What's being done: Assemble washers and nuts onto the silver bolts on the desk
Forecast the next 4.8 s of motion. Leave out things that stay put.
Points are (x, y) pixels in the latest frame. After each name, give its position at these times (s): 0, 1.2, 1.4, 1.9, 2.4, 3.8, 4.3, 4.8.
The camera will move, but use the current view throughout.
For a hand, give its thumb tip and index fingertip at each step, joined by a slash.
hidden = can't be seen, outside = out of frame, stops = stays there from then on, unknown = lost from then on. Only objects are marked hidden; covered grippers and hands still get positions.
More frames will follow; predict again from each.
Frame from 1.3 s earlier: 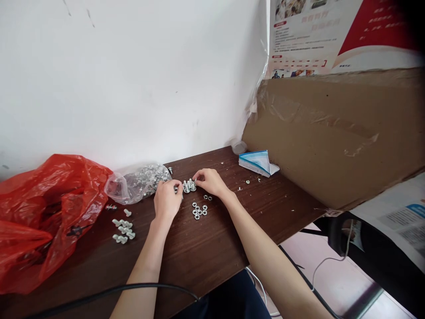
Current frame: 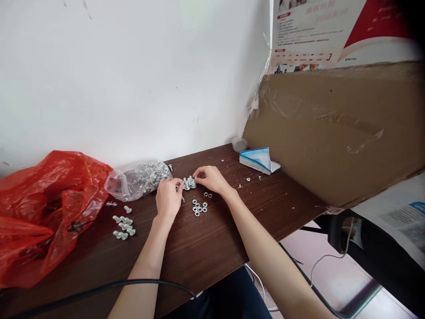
silver bolt: (183, 198) (183, 198) (183, 198) (181, 198) (185, 179) (196, 180) (197, 176) (197, 176)
left hand: (181, 184)/(184, 183) (171, 193)/(181, 186) (171, 194)/(180, 189) (179, 192)/(181, 196) (183, 176)/(184, 176) (131, 202)/(135, 197) (124, 201)/(128, 192) (124, 202)/(128, 188)
right hand: (198, 179)/(193, 178) (207, 198)/(203, 195) (207, 198)/(203, 194) (205, 197)/(202, 193) (183, 185)/(183, 178) (198, 172)/(196, 173) (177, 196)/(176, 198) (180, 201)/(173, 204)

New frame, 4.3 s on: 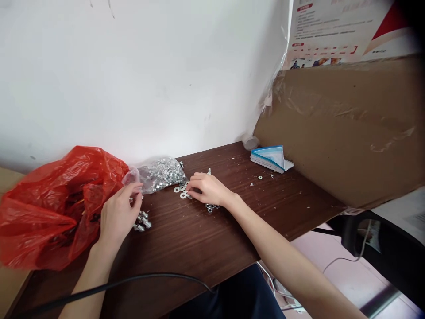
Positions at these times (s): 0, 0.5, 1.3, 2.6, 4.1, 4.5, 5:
silver bolt: hidden (141, 196) (155, 200) hidden (183, 207) stops
flat silver washer: (189, 196) (189, 196) (189, 197) hidden (184, 207) stops
left hand: (139, 194)/(143, 186) (139, 196)/(142, 182) (154, 198)/(156, 189) (181, 209)/(173, 182) (183, 206)/(186, 208) (183, 206)/(185, 209) (185, 207)/(185, 212)
right hand: (190, 191)/(188, 193) (192, 196)/(186, 199) (188, 200)/(185, 199) (179, 209)/(181, 208) (214, 219)/(208, 212) (216, 215)/(210, 211) (213, 214)/(206, 211)

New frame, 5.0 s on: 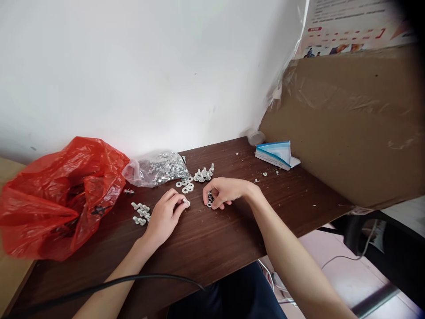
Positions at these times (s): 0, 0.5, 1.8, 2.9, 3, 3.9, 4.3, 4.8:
silver hex nut: (209, 204) (199, 197) (185, 200) stops
right hand: (215, 209)/(208, 206) (201, 202)/(199, 198) (184, 202)/(190, 197) (181, 191)/(190, 203) (182, 191)/(192, 202) (183, 190)/(191, 203) (183, 193)/(190, 203) (183, 190)/(194, 203)

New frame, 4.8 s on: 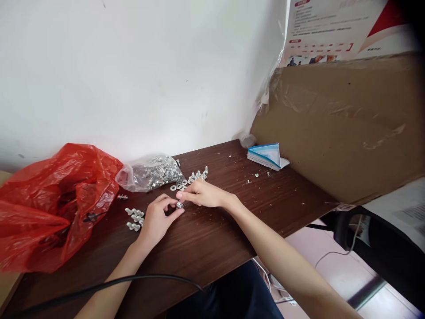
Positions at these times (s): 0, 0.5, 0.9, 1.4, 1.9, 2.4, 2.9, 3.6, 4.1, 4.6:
right hand: (177, 194)/(189, 207) (177, 195)/(189, 208) (178, 191)/(183, 205) (177, 194)/(186, 208) (176, 198)/(188, 210) (173, 201)/(180, 208) (172, 206)/(179, 212) (172, 204)/(179, 212) (180, 206)/(174, 203) (175, 197)/(186, 206)

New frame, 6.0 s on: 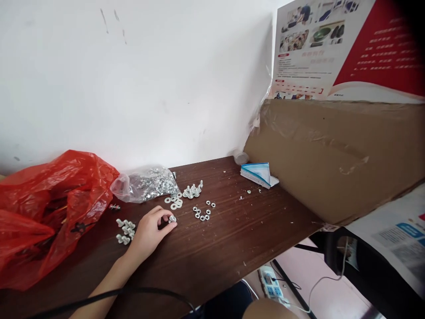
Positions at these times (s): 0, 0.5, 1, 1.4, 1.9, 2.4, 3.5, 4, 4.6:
silver bolt: (172, 219) (172, 219) (171, 216) (166, 210) (167, 214) (169, 214) (176, 218) (176, 214) (177, 213)
flat silver washer: (172, 220) (172, 220) (171, 217) (171, 216) (170, 214) (172, 214) (179, 217) (178, 214) (179, 213)
silver hex nut: (172, 218) (173, 218) (171, 216) (171, 215) (172, 214) (174, 213) (180, 217) (180, 213) (181, 213)
left hand: (175, 221)/(174, 218) (174, 221)/(173, 219) (173, 217)/(173, 219) (166, 210)/(167, 207) (170, 217)/(170, 213) (170, 216)/(171, 212) (177, 222)/(178, 215) (176, 220)/(175, 212) (173, 214)/(173, 213)

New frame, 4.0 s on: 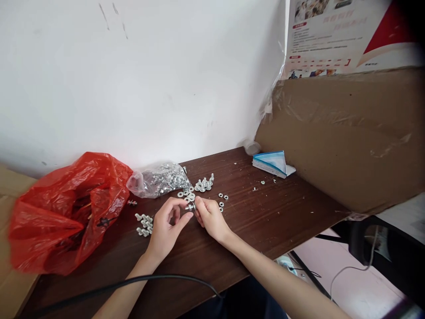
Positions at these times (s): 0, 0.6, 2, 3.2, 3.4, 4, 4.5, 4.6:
left hand: (190, 213)/(188, 205) (186, 208)/(186, 207) (183, 210)/(184, 211) stops
right hand: (195, 195)/(200, 217) (194, 195)/(199, 217) (187, 212)/(183, 207) (189, 207)/(185, 204) (189, 208)/(185, 204) (188, 209)/(184, 207) stops

